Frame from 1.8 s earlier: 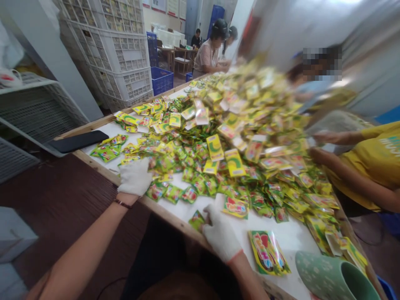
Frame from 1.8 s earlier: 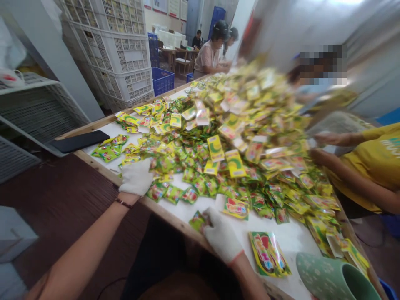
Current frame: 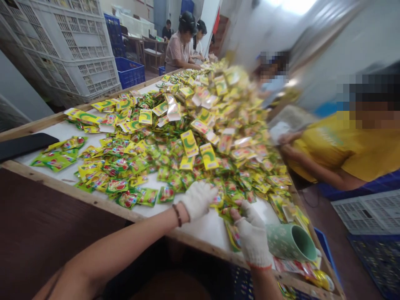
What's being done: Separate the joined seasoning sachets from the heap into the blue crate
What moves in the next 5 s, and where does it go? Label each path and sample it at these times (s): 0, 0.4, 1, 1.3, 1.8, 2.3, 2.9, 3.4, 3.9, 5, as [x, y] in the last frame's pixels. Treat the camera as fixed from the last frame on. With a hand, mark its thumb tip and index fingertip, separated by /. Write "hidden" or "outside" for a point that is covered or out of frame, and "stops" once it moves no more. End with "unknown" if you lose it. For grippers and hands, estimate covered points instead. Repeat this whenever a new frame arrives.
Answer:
yellow pouch with white flap: [216, 197] [201, 186] [190, 204] [190, 212] [195, 208] [192, 215] [190, 220] [190, 222] [212, 229] [215, 229]
small green sachet: [233, 214] [212, 211] [210, 211] [205, 209] hidden hidden hidden hidden hidden hidden
small green sachet: [166, 194] [166, 194] hidden hidden hidden hidden hidden hidden [166, 193] [187, 212]
left hand: [210, 206]/[216, 189] [198, 188]/[192, 183] [186, 212]/[189, 194] [187, 216]/[192, 201] [190, 215]/[195, 198] [186, 209]/[187, 197] [192, 205]/[194, 204] [190, 208]/[192, 213] [158, 194]/[163, 194] [161, 191]/[159, 189]
right hand: [231, 207]/[231, 203] [213, 208]/[213, 200] [211, 206]/[211, 201] [207, 207]/[205, 204] [205, 207]/[200, 205] [206, 207]/[206, 200] [202, 209]/[199, 205] [204, 214]/[198, 211] [221, 202]/[221, 210] [190, 211]/[188, 210]

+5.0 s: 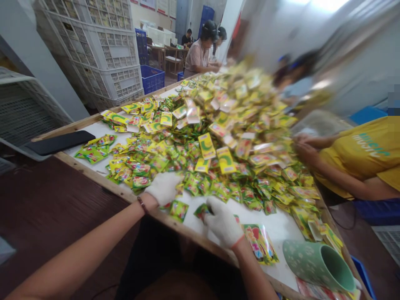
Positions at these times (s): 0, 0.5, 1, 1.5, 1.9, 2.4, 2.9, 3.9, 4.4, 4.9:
yellow pouch with white flap: [202, 165] [202, 165] [202, 165] [199, 168] [190, 198] [193, 201] [197, 209] [198, 208] [201, 204] [205, 215]
small green sachet: [202, 212] [204, 198] [218, 195] [225, 196] [213, 199] [217, 203] [215, 207] [213, 206] hidden hidden
left hand: [178, 188]/[177, 187] [197, 191]/[196, 198] [211, 181]/[207, 184] [188, 172]/[193, 167] [188, 208]/[189, 186] [191, 207]/[191, 188] [190, 213]/[194, 203] [192, 211]/[194, 203] [196, 209]/[200, 198] [202, 206]/[204, 196]
right hand: [206, 212]/[204, 210] [204, 192]/[207, 197] [213, 195]/[213, 191] [224, 198]/[223, 186] [211, 198]/[210, 194] [216, 198]/[213, 195] [211, 206]/[209, 203] [209, 208]/[207, 203] [212, 208]/[205, 205] [220, 207]/[218, 198]

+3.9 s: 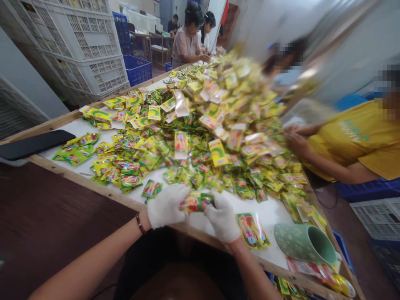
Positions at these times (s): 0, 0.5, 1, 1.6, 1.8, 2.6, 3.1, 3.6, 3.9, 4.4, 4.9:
yellow pouch with white flap: [191, 203] [195, 199] [199, 210] [198, 213] [198, 213] [221, 219] [231, 222] stops
small green sachet: [172, 207] [172, 207] [172, 207] [172, 207] [172, 207] [172, 207] [176, 208] [176, 208] [182, 201] [190, 195] [185, 207]
left hand: [186, 207]/[187, 199] [189, 204]/[193, 193] [196, 201]/[197, 191] [198, 198]/[199, 201] [200, 196]/[199, 200] [163, 187]/[169, 186] [149, 164]/[148, 159] [154, 143]/[151, 144] [167, 167]/[166, 166] [187, 197]/[191, 191] [175, 143]/[186, 143]
right hand: [202, 202]/[201, 198] [205, 203]/[199, 200] [213, 201]/[211, 192] [207, 204]/[202, 202] [207, 201]/[204, 202] [222, 196]/[220, 200] [178, 207]/[179, 204] [180, 206]/[177, 203] [186, 199]/[185, 197] [191, 195]/[190, 188] [185, 206]/[185, 202]

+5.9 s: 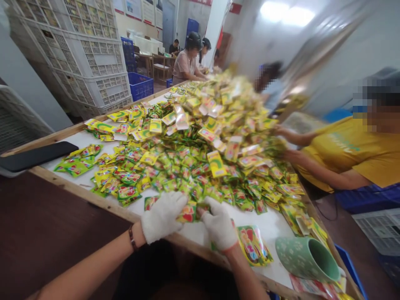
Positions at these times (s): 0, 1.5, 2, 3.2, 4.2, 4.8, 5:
yellow pouch with white flap: [186, 213] [189, 218] [195, 222] [208, 229] [218, 239] stops
small yellow-green sachets: hidden hidden hidden hidden [164, 184] [192, 201] [198, 199]
left hand: [180, 218]/[185, 203] [179, 208]/[179, 198] [195, 207]/[195, 201] [173, 182]/[175, 185] [173, 187]/[169, 181] [192, 200]/[190, 197] [198, 199]/[193, 196]
right hand: [199, 209]/[197, 208] [200, 212]/[199, 204] [202, 209]/[199, 202] [218, 214]/[213, 219] [201, 201]/[201, 199] [197, 202]/[200, 201] [199, 199]/[203, 198]

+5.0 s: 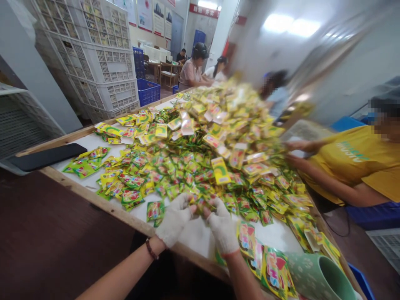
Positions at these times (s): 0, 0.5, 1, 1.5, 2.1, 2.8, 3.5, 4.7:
yellow pouch with white flap: [221, 171] [220, 169] [195, 188] [181, 195] [184, 210] [191, 217] [192, 220] [200, 222]
small yellow-green sachets: [201, 206] [206, 195] [206, 201] [206, 207] [206, 212] [205, 212] [204, 216] hidden
left hand: [202, 206]/[196, 202] [207, 199]/[205, 193] [196, 181]/[195, 182] [179, 197]/[173, 180] [182, 215]/[185, 200] [189, 223]/[192, 211] [187, 223]/[194, 211] [201, 224]/[204, 210]
right hand: [203, 206]/[207, 205] [222, 180]/[224, 179] unknown

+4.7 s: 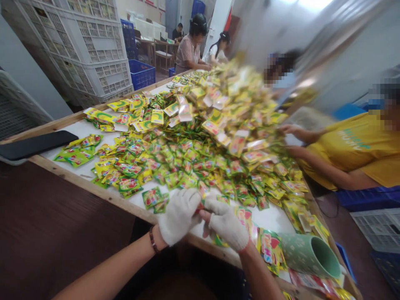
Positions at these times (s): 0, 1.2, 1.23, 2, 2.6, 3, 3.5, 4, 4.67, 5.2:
yellow pouch with white flap: [199, 208] [195, 219] [195, 219] [220, 221] [223, 231] stops
yellow pouch with white flap: hidden hidden hidden hidden hidden hidden hidden hidden [218, 151] [191, 200]
small green sachet: hidden hidden hidden [173, 211] [196, 210] [204, 216] [213, 204] [207, 199] [202, 185] [217, 193]
left hand: [199, 210]/[202, 197] [197, 200]/[196, 205] [198, 200]/[197, 204] [176, 194]/[178, 195] [193, 188]/[191, 195] [220, 184]/[219, 182] [199, 184]/[197, 184] [202, 192]/[199, 191] [205, 180]/[196, 166] [188, 205]/[190, 188]
right hand: [199, 212]/[201, 216] [204, 205]/[201, 208] [204, 204]/[201, 207] [228, 200]/[223, 205] [198, 211]/[192, 205] [207, 218]/[201, 204] [212, 206]/[209, 197] [209, 200]/[205, 190] [218, 176]/[210, 169] [219, 195]/[218, 188]

